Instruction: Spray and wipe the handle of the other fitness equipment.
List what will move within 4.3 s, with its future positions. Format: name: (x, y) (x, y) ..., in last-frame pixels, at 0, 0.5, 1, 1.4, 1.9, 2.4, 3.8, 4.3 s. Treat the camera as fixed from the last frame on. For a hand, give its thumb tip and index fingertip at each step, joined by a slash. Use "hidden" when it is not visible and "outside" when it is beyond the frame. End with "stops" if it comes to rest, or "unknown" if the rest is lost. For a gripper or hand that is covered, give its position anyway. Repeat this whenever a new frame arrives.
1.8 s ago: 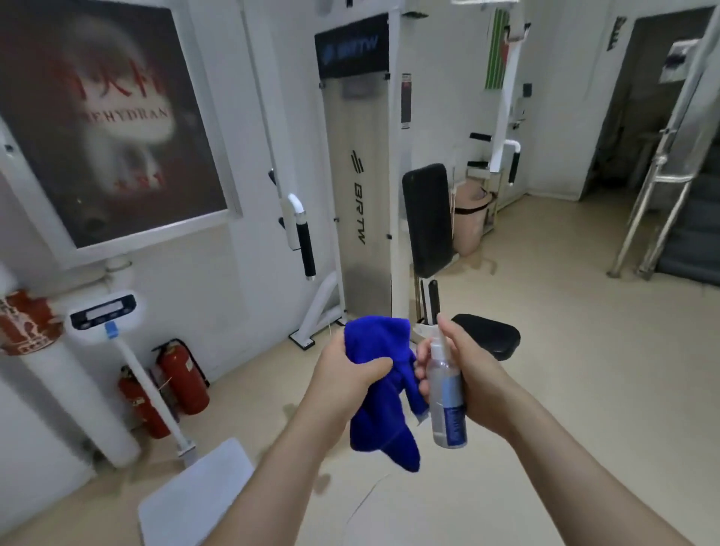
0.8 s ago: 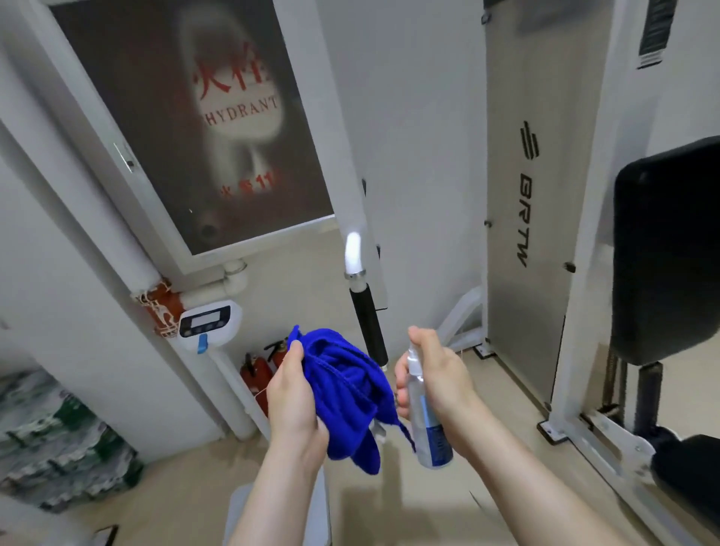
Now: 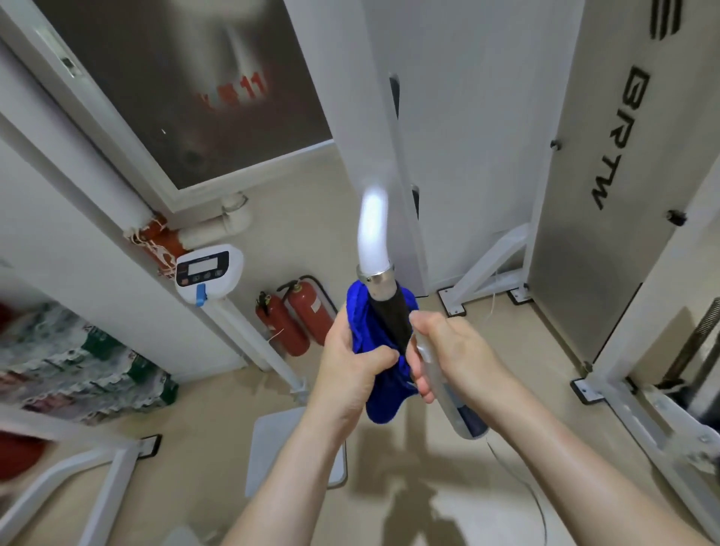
blue cleaning cloth: (380, 351) (427, 382) (483, 366) (464, 329) (382, 392) (405, 377) (468, 323) (506, 274)
small clear spray bottle with blue label: (450, 388) (608, 444) (626, 485) (606, 407) (480, 357) (451, 336) (474, 247) (506, 222)
left hand: (388, 361)/(395, 307) (407, 385)/(435, 325) (478, 330)/(463, 311) (437, 280)/(432, 277) (379, 354)/(364, 353) (394, 319)/(395, 285) (439, 283)/(446, 254) (468, 251)/(467, 227)
right hand: (412, 318)/(420, 371) (543, 332)/(551, 409) (582, 366)/(584, 442) (553, 301)/(568, 375) (429, 276)/(446, 342) (416, 257)/(419, 313) (424, 201)/(454, 225) (470, 169)/(478, 198)

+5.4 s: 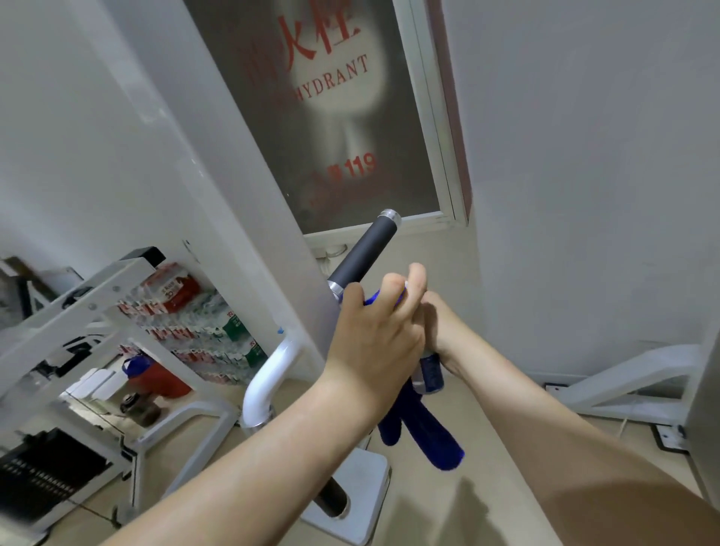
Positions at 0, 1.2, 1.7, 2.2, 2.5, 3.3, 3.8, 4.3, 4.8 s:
blue cleaning cloth: (411, 408) (428, 377) (424, 384) (385, 383) (384, 373) (411, 311) (413, 395) (401, 433) (359, 336)
small clear spray bottle with blue label: (429, 366) (462, 346) (451, 361) (420, 358) (423, 399) (441, 333) (440, 363) (426, 341) (433, 310)
left hand: (394, 320)/(388, 334) (419, 332)/(421, 332) (389, 363)/(384, 353) (368, 324)/(367, 325) (366, 318)/(364, 315) (411, 358)/(403, 316) (390, 343)/(398, 352) (375, 368)/(364, 373) (313, 288)/(338, 271)
right hand: (393, 304)/(397, 311) (432, 330)/(415, 328) (425, 325)/(437, 341) (395, 329)/(407, 299) (396, 363)/(395, 352) (412, 314)/(420, 310) (399, 316)/(409, 345) (392, 260)/(400, 308) (416, 232)/(410, 273)

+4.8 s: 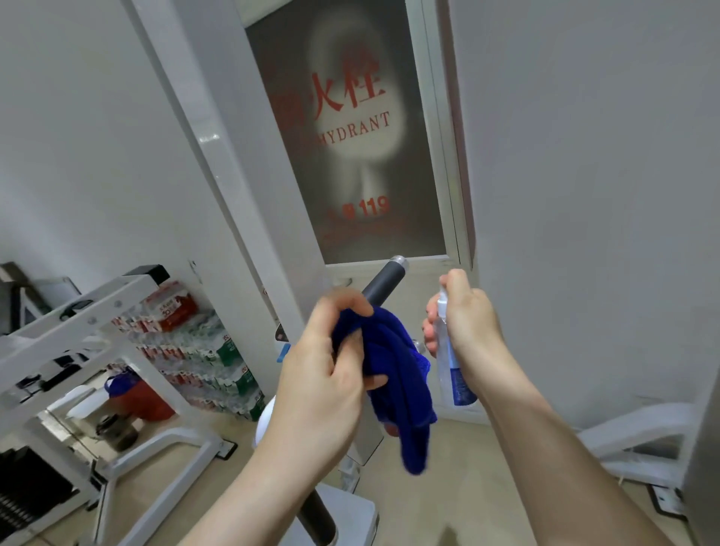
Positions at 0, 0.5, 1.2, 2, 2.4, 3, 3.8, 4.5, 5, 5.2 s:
blue cleaning cloth: (394, 377) (379, 299) (361, 273) (356, 294) (423, 234) (394, 304) (364, 370) (370, 332) (462, 454) outside
small clear spray bottle with blue label: (452, 355) (442, 360) (446, 346) (446, 318) (458, 322) (422, 350) (419, 393) (449, 389) (555, 419) outside
left hand: (351, 328)/(380, 316) (371, 240)/(378, 232) (363, 310)/(361, 293) (415, 283)/(405, 261) (433, 271)/(411, 245) (408, 282)/(386, 280) (364, 317)/(339, 306) (356, 301)/(346, 314) (452, 382)/(472, 367) (575, 474)/(672, 466)
right hand: (439, 281)/(432, 318) (402, 263)/(409, 323) (426, 308)/(421, 290) (429, 290)/(403, 267) (446, 293)/(442, 279) (406, 316)/(402, 298) (381, 364)/(377, 360) (414, 334)/(410, 345) (568, 306)/(541, 368) outside

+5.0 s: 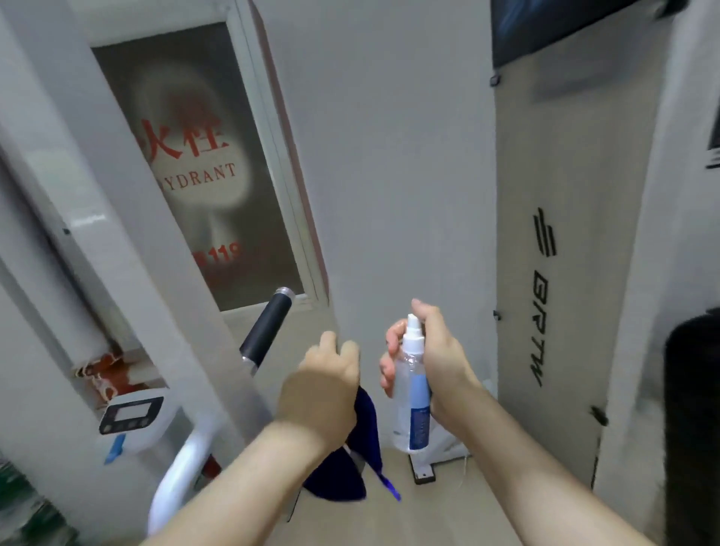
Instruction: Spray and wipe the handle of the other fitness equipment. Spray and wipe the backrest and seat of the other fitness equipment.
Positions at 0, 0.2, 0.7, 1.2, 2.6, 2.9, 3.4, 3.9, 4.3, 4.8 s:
blue cleaning cloth: (351, 450) (456, 486) outside outside outside outside outside outside outside outside
small clear spray bottle with blue label: (412, 388) (508, 399) outside outside outside outside outside outside outside outside
left hand: (333, 390)/(349, 369) (431, 427)/(479, 396) outside outside outside outside outside outside outside outside
right hand: (406, 303)/(397, 352) (511, 305)/(497, 357) outside outside outside outside outside outside outside outside

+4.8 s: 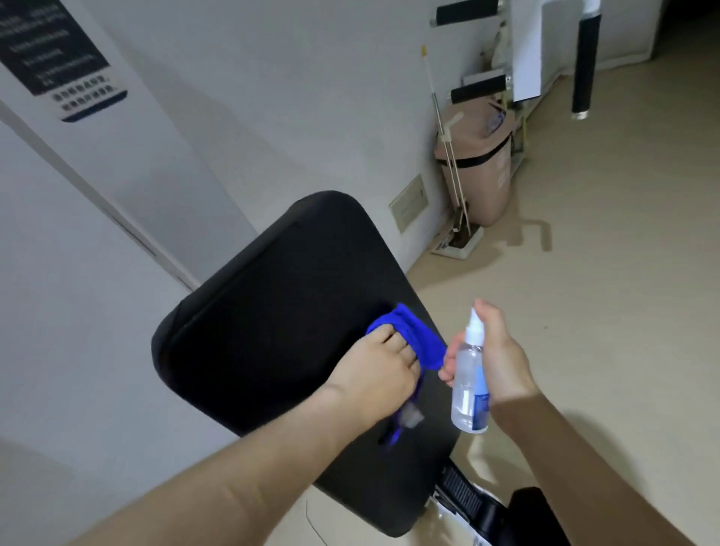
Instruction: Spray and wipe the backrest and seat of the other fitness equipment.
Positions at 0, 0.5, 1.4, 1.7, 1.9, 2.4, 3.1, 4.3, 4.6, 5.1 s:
blue cleaning cloth: (409, 343) (415, 307) (453, 356) (469, 395) (470, 440) (463, 394) (374, 365) (415, 497) (403, 409) (423, 502)
small clear spray bottle with blue label: (470, 377) (477, 387) (520, 464) (543, 466) (541, 482) (531, 484) outside outside outside outside
left hand: (400, 379)/(406, 365) (437, 350)/(448, 314) (459, 388)/(471, 359) (471, 436)/(478, 411) (455, 465)/(461, 442) (460, 452)/(470, 425) (365, 418)/(377, 384) (375, 541)/(393, 529) (381, 443)/(375, 425) (399, 519)/(417, 498)
right hand: (467, 304)/(456, 353) (469, 315)/(457, 368) (507, 401)/(505, 444) (527, 401)/(524, 449) (519, 412)/(522, 462) (517, 413)/(509, 464) (460, 522)/outside (449, 499)/outside (459, 488)/(451, 545) (495, 515)/outside

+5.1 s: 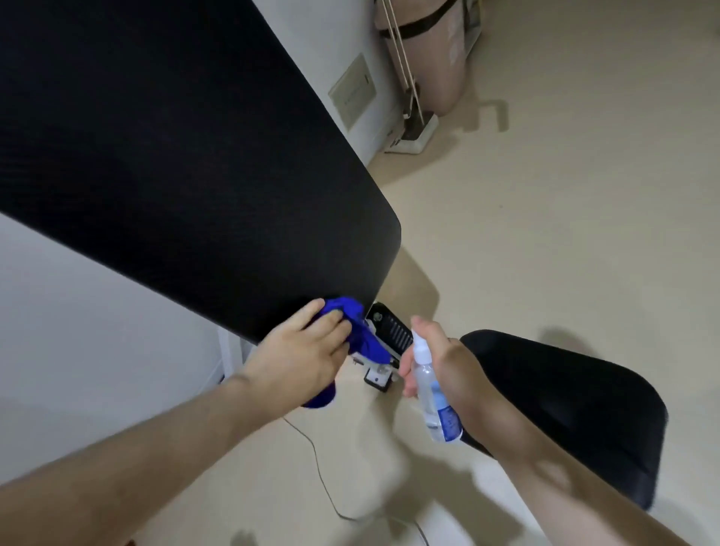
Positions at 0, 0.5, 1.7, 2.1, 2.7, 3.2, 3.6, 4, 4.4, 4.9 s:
blue cleaning cloth: (343, 332) (355, 295) (515, 338) (629, 419) (502, 417) (446, 378) (500, 348) (577, 375) (613, 395) (573, 450)
small clear spray bottle with blue label: (434, 394) (495, 420) (584, 361) (675, 392) (633, 492) (533, 430) (606, 385) (660, 406) outside outside
left hand: (316, 350)/(338, 330) (330, 321)/(347, 307) (538, 367)/(525, 346) (646, 456)/(654, 425) (511, 451)/(504, 425) (467, 407)/(458, 387) (531, 373)/(518, 355) (579, 414)/(571, 382) (634, 449)/(624, 415) (589, 498)/(583, 460)
right hand: (411, 317)/(402, 375) (437, 359)/(464, 398) (530, 315)/(553, 352) (604, 345)/(631, 382) (583, 456)/(622, 490) (490, 379)/(505, 418) (562, 330)/(572, 366) (602, 345)/(615, 388) (666, 370)/(687, 416) (660, 382)/(704, 431)

